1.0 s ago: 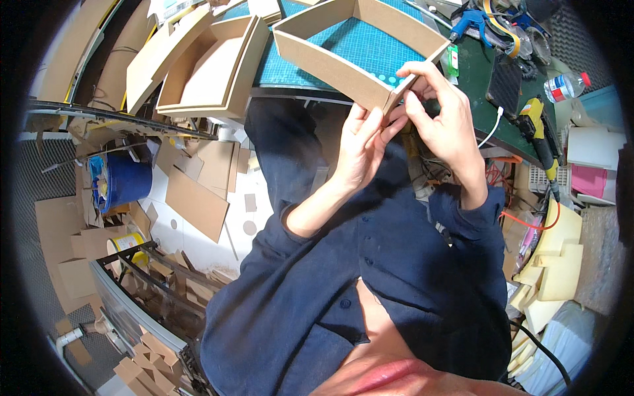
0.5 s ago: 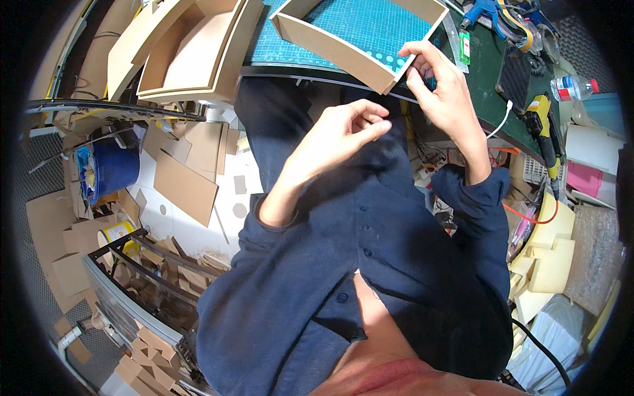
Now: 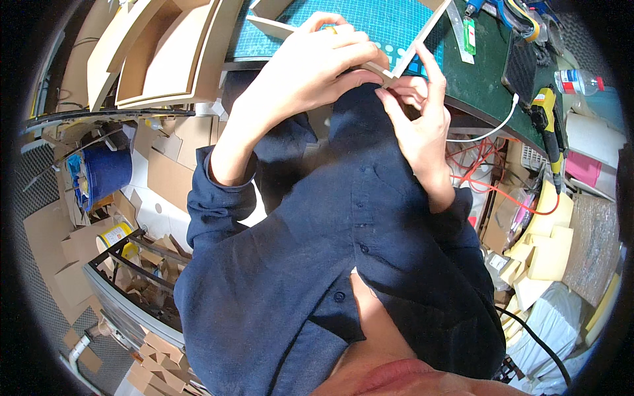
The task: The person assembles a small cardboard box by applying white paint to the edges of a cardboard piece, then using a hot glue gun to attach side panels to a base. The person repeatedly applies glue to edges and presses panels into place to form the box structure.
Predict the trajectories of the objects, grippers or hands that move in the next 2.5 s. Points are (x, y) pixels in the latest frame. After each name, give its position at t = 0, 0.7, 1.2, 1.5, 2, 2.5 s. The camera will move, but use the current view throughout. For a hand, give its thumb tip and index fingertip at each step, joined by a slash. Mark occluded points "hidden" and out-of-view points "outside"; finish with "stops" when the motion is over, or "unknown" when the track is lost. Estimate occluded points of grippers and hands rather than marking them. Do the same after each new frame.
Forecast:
open rectangular cardboard box frame: (349, 22) (333, 26) (330, 28) (338, 28) stops
left hand: (373, 82)/(381, 67) (374, 73)/(392, 62) (374, 71)/(383, 51) (367, 67)/(364, 54) (369, 70)/(370, 52) (371, 73)/(388, 59)
right hand: (382, 92)/(418, 49) (379, 85)/(386, 80) (401, 67)/(394, 36) (397, 69)/(387, 43) (397, 69)/(389, 48) (393, 67)/(392, 29)

